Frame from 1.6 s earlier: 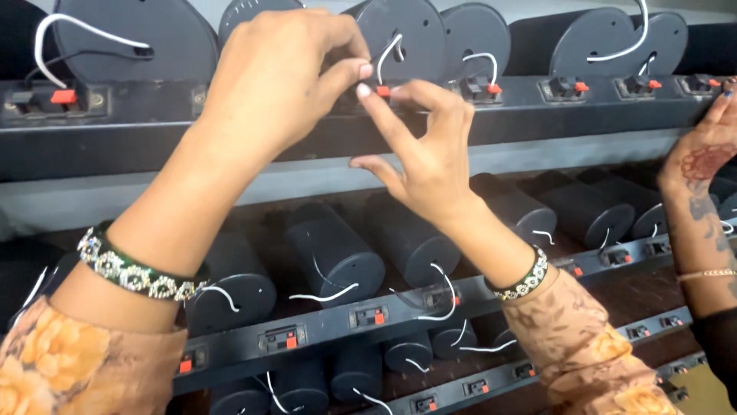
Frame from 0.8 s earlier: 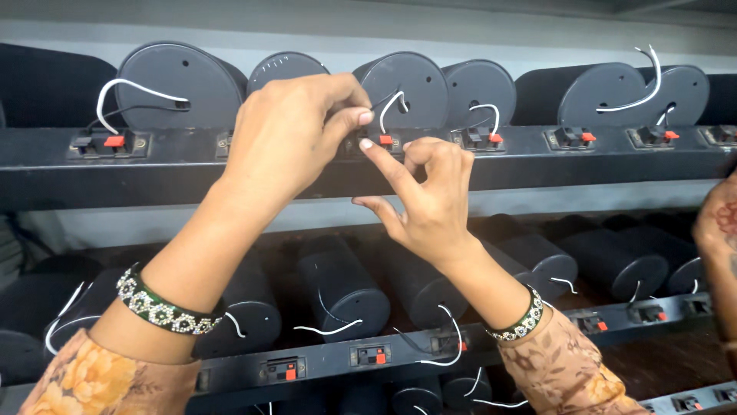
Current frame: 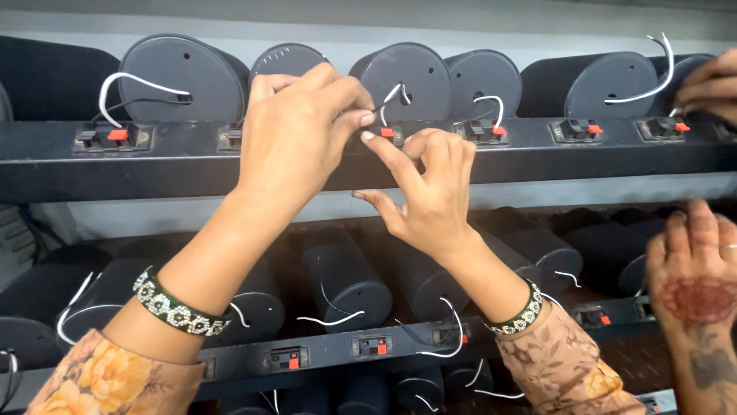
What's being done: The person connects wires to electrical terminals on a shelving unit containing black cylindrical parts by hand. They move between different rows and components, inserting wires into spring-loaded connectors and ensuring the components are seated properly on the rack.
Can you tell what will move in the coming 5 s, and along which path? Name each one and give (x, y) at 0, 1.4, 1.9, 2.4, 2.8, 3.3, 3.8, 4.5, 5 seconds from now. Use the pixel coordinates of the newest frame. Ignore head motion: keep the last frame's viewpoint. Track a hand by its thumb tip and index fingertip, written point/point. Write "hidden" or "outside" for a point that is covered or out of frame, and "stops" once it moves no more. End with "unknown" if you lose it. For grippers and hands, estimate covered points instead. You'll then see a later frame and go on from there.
black wire: (385, 101) hidden hidden hidden (225, 79) stops
black wire: (474, 118) hidden (375, 88) (356, 90) (356, 99) (349, 101) (356, 94) (342, 100) (342, 100)
white wire: (497, 101) hidden hidden hidden (363, 77) (365, 76) (374, 78) (358, 103) (359, 107)
left hand: (367, 115)/(360, 109) (305, 141)/(295, 132) (305, 120)/(295, 103) (323, 178)/(319, 137) (329, 191)/(322, 138) (327, 191)/(323, 141) (327, 195)/(330, 137) (326, 194)/(341, 139) (328, 196)/(341, 142)
right hand: (355, 193)/(372, 138) (437, 73)/(440, 86) (398, 75)/(417, 82) (388, 80)/(395, 80) (362, 84)/(378, 82) (350, 91)/(364, 81) (384, 78)/(392, 78) (370, 92)/(370, 85) (368, 99)/(367, 87)

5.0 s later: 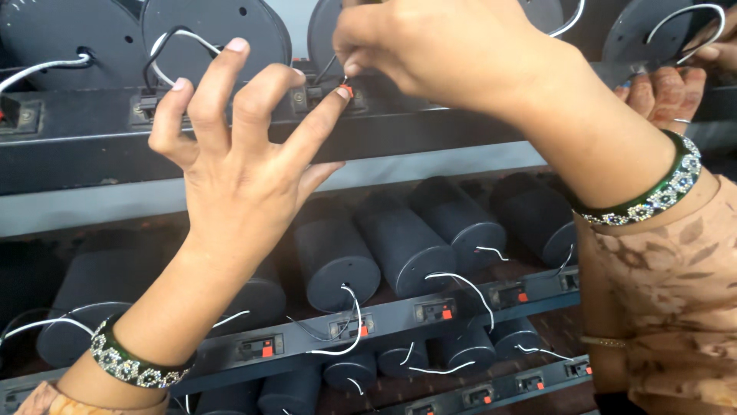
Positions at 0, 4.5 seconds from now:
white wire: (348, 75) (273, 44)
left hand: (316, 180)/(329, 118) (358, 168)/(363, 99)

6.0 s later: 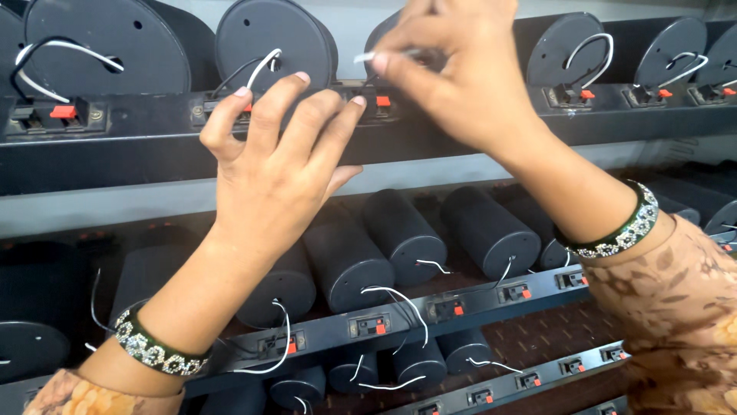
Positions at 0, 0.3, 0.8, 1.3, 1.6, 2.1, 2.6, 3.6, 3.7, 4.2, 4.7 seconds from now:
white wire: (374, 55) (414, 68) (397, 64) (390, 69) (388, 74) (393, 69) (395, 68) (400, 65) (399, 64) (395, 60) (401, 66)
left hand: (342, 172)/(347, 108) (353, 176)/(361, 110) (354, 172)/(363, 110) (352, 171)/(361, 108) (351, 170)/(362, 111) (349, 170)/(365, 104) (414, 100)/(435, 80) (344, 162)/(346, 93) (338, 164)/(344, 93) (356, 165)/(369, 94) (354, 163)/(370, 102)
right hand: (390, 59)/(394, 51) (424, 64)/(424, 56) (402, 78)/(404, 71) (393, 81)/(399, 78) (395, 83)/(401, 80) (403, 85)/(402, 77) (344, 70)/(347, 60) (391, 79)/(409, 68) (388, 72)/(406, 64) (383, 79)/(388, 64) (387, 81)/(396, 72)

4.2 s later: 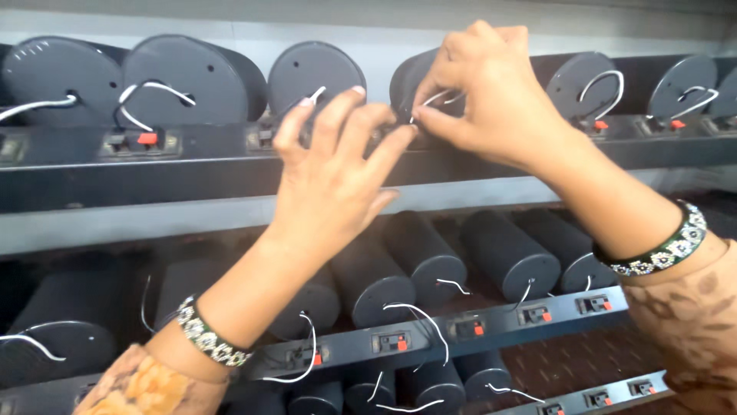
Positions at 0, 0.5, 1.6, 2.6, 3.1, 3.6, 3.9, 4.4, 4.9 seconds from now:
white wire: (431, 100) (435, 105) (464, 113) hidden hidden hidden hidden hidden hidden
black wire: hidden hidden hidden hidden (205, 286) (205, 286) (205, 286) (205, 286) (231, 298)
white wire: (312, 360) (312, 360) (312, 360) (312, 360) (530, 290) (464, 339) (443, 336) (595, 336) (595, 336)
left hand: (390, 193)/(408, 131) (388, 191)/(408, 138) (429, 328)/(436, 314) outside outside outside/(392, 394) (406, 401)/(389, 362) (365, 408)/(332, 379) outside/(357, 392)
right hand: (419, 117)/(425, 104) (422, 118)/(430, 110) (518, 117)/(475, 94) outside (492, 338)/(488, 333) (452, 330)/(453, 324) (429, 336)/(432, 329) (532, 365)/(485, 325) (294, 261)/(280, 250)

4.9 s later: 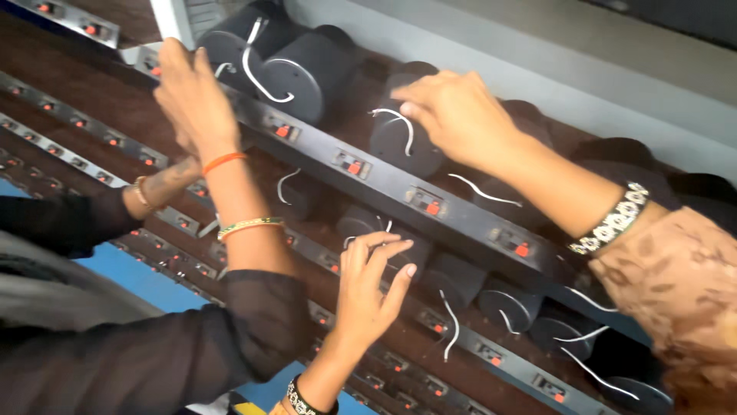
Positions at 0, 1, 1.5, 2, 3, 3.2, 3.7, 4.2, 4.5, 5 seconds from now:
white wire: (402, 118) (392, 161) (385, 162) (413, 151) (401, 157) (401, 160) (393, 178) (416, 164) (414, 168) (409, 175)
black wire: (352, 129) (383, 170) (381, 164) (394, 162) (396, 168) (393, 169) (385, 141) stops
left hand: (408, 269)/(403, 244) (388, 180)/(373, 166) (372, 174)/(368, 167) (370, 201)/(376, 182) (360, 206)/(389, 189) (359, 207)/(389, 189) (355, 212)/(392, 189) (381, 215)/(389, 192) (380, 216)/(400, 190) (378, 217)/(403, 191)
right hand: (405, 109)/(398, 94) (402, 166)/(402, 158) (402, 169)/(404, 159) (403, 167)/(411, 158) (420, 181)/(420, 170) (427, 183)/(419, 173) (423, 200)/(423, 195) (422, 190)/(425, 174) (419, 192)/(424, 176) (420, 196)/(426, 184)

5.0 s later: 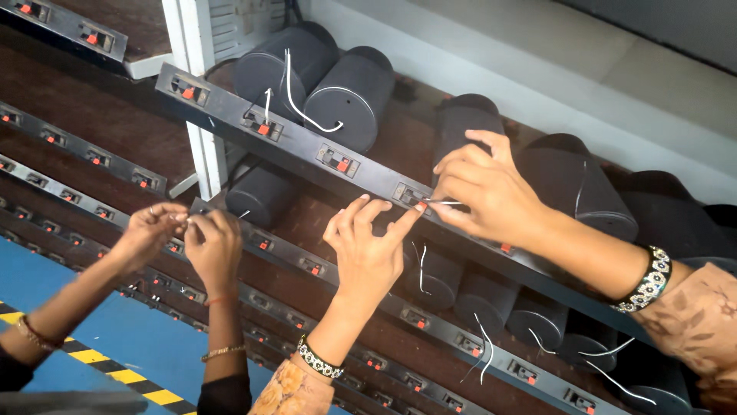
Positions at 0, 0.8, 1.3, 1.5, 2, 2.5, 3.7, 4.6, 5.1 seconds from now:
white wire: (444, 203) (436, 174) stops
white wire: (532, 207) (532, 207) (484, 189) (483, 205) (499, 230) (500, 243) (494, 243) (483, 236) hidden
black wire: (579, 190) (579, 190) (506, 188) (481, 187) (507, 203) (504, 225) (491, 222) (478, 219) hidden
left hand: (390, 230)/(419, 205) (407, 257)/(413, 238) (419, 264)/(427, 254) (423, 265)/(429, 254) (445, 270)/(456, 246) (446, 265)/(468, 242) (439, 269)/(471, 246) (434, 266)/(460, 240) (436, 268)/(463, 241)
right hand: (436, 210)/(444, 199) (618, 201)/(621, 185) (497, 206)/(505, 187) (487, 220)/(492, 204) (501, 237)/(513, 229) (504, 248)/(519, 246) (497, 248)/(506, 240) (482, 241)/(487, 240) (480, 246)/(487, 241)

